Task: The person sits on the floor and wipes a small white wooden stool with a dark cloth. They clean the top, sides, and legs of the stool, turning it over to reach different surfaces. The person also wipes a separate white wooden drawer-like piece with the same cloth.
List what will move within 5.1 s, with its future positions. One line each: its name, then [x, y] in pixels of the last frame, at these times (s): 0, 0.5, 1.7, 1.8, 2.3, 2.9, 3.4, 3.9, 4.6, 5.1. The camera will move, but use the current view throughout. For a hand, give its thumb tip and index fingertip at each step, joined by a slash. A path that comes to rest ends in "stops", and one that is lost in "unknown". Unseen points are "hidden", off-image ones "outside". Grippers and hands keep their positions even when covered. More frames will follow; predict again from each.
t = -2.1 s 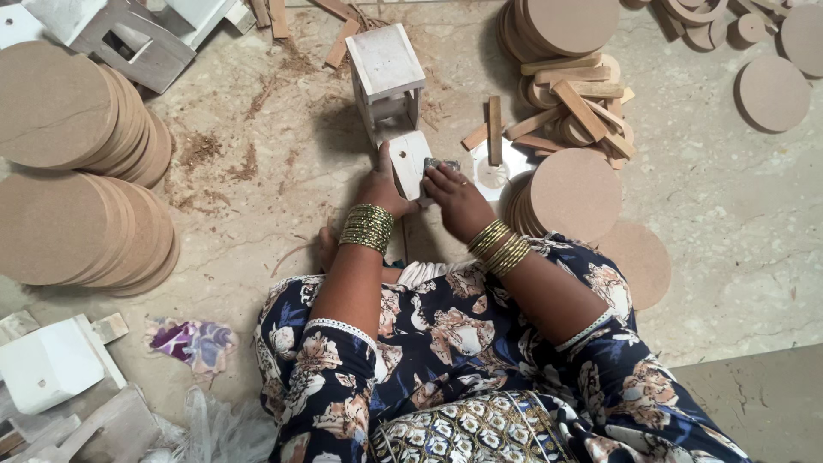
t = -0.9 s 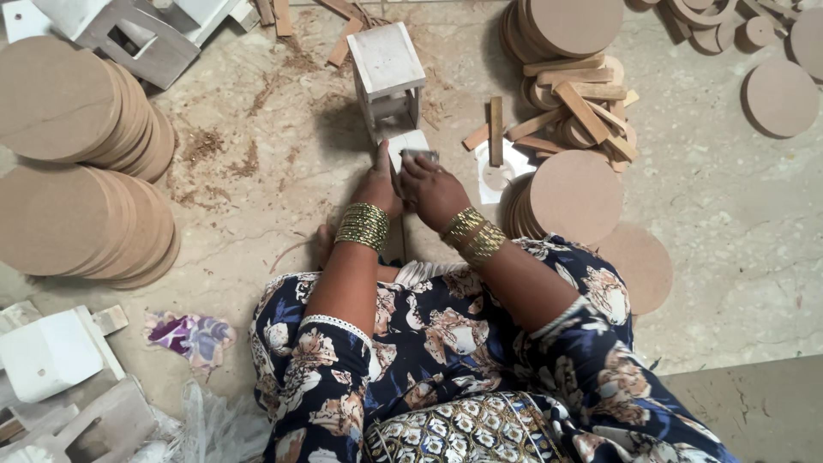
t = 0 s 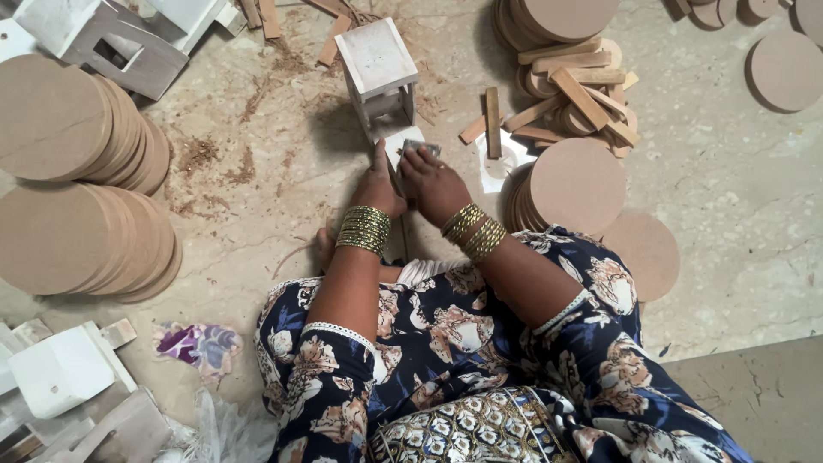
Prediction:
small gray square scraper: [422, 152] [439, 161] [437, 183] [447, 193] [451, 177] [456, 158] [439, 183] [435, 182] [409, 160] [408, 162]
right hand: [415, 195]/[406, 163] [439, 162]/[436, 163] [442, 175]/[441, 174] [448, 187]/[445, 190] [464, 159]/[469, 162] [462, 161]/[461, 153] [450, 175]/[435, 158] [433, 171]/[429, 167] [417, 176]/[403, 144] [408, 180]/[420, 143]

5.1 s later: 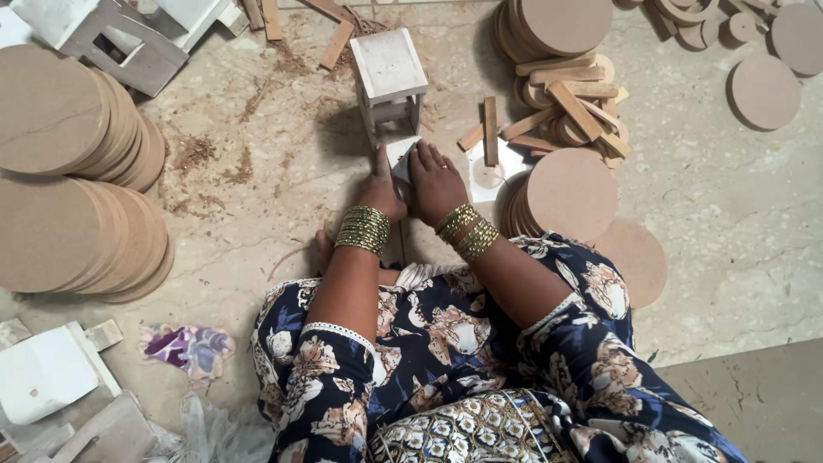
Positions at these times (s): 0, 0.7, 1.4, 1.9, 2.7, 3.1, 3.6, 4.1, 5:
small gray square scraper: [404, 167] [415, 175] [426, 181] [439, 147] [423, 152] [432, 179] [460, 169] [421, 181] [436, 163]
left hand: [403, 202]/[374, 143] [417, 203]/[385, 136] [434, 201]/[388, 127] [430, 201]/[395, 129] [423, 199]/[392, 126] [421, 201]/[391, 128] stops
right hand: [404, 185]/[416, 149] [417, 192]/[421, 155] [443, 197]/[433, 172] [420, 187]/[407, 152] [421, 181]/[405, 155] [441, 200]/[420, 186] [472, 168]/[468, 145] [431, 188]/[414, 168] [438, 167]/[432, 145]

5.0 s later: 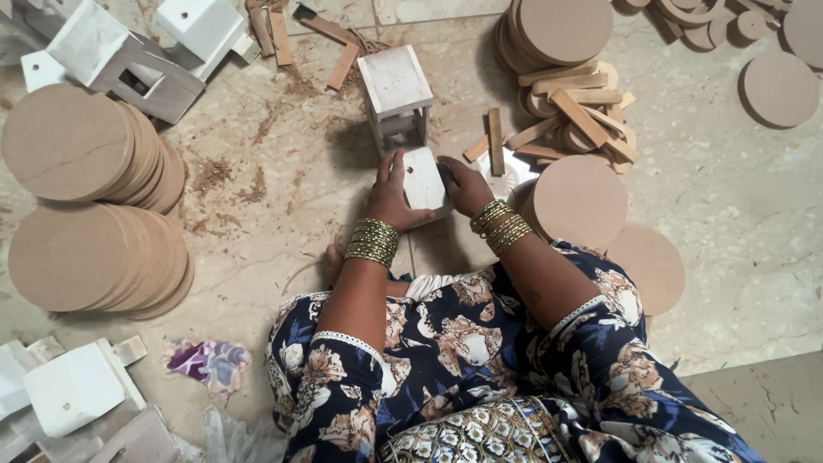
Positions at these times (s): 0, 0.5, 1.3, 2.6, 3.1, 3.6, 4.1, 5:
small gray square scraper: [445, 175] [458, 207] [453, 182] hidden hidden hidden hidden hidden
dark teal cloth: hidden hidden hidden hidden hidden [182, 274] [308, 230] [411, 186]
left hand: [432, 216]/[397, 146] [439, 223]/[405, 150] [434, 212]/[418, 152] [313, 310]/[296, 296] [310, 312]/[302, 304] [96, 310]/[69, 319] [282, 236]/[274, 219] [423, 202]/[407, 181]
right hand: [447, 178]/[440, 157] [453, 194]/[447, 190] [452, 180]/[444, 154] [435, 220]/[434, 198] [463, 221]/[455, 208] [484, 199]/[473, 181] [411, 223]/[425, 165] [438, 234]/[447, 163]

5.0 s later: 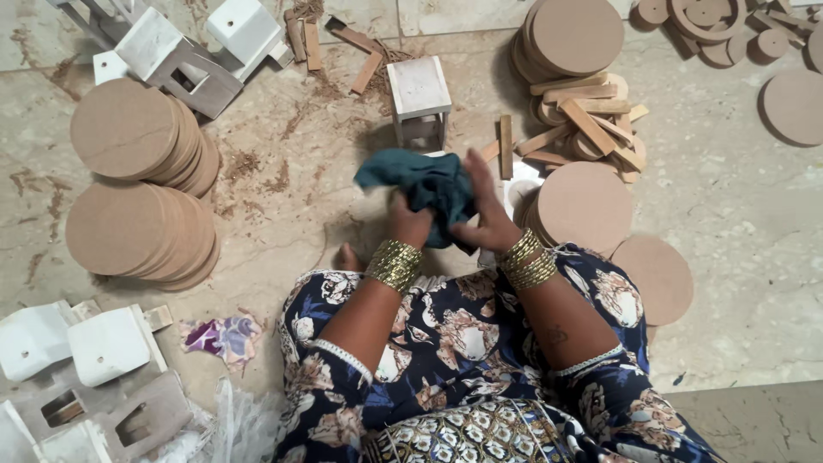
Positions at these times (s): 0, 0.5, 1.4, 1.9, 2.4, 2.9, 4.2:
dark teal cloth: [427, 188] [450, 154] [473, 219] [490, 193] [489, 188] [482, 164] [386, 178]
white wooden stool-like frame with block: [422, 135] [429, 141] [422, 134] [407, 91] stops
left hand: [437, 204]/[423, 183] [467, 224]/[431, 190] [453, 214]/[419, 191] [497, 248]/[466, 172] [461, 202]/[434, 177] [398, 158]/[361, 127] [298, 166]/[338, 130]
right hand: [448, 233]/[460, 165] [448, 192]/[453, 162] [461, 196]/[478, 213] [494, 187]/[493, 164] [538, 155]/[541, 153] [602, 130]/[565, 123] [501, 166]/[489, 163]

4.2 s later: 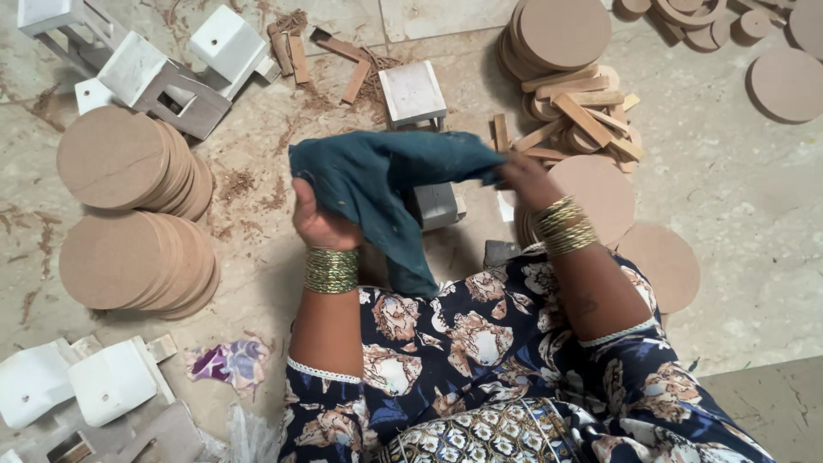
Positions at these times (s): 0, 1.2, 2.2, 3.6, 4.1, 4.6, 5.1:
dark teal cloth: [383, 186] [392, 177] [464, 163] [479, 155] [441, 172] [426, 170] [493, 137]
left hand: [295, 182]/[331, 143] [349, 257]/[363, 181] [309, 179]/[297, 169] [456, 217]/[446, 192] [406, 184]/[414, 171] [423, 185]/[424, 174] [430, 182]/[410, 165]
right hand: [497, 166]/[485, 164] [527, 133]/[528, 126] [612, 115]/[596, 92] [513, 177]/[523, 151] [491, 173]/[491, 152] [461, 199]/[494, 146] [499, 163]/[535, 120]

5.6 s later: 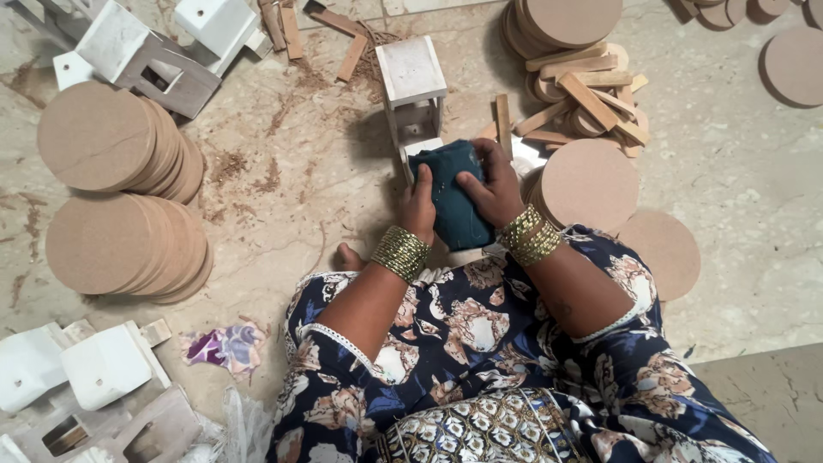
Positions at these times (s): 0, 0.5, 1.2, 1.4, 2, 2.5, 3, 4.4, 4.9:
dark teal cloth: [455, 193] [454, 206] [431, 190] [441, 179] [449, 193] [444, 187] [463, 170] [459, 166] [459, 189]
left hand: [425, 168]/[441, 178] [424, 169]/[427, 171] [420, 171]/[429, 171] [425, 177]/[435, 182] [424, 169]/[400, 148] [426, 183]/[395, 158] [425, 194]/[393, 162] [449, 211]/[395, 160] [449, 210]/[418, 181]
right hand: [461, 174]/[472, 142] [464, 162]/[457, 162] [428, 208]/[435, 158] [442, 184]/[442, 147] [448, 179]/[447, 170] [447, 170]/[443, 147] [471, 179]/[464, 151] [456, 168]/[461, 150] [477, 195]/[465, 177]

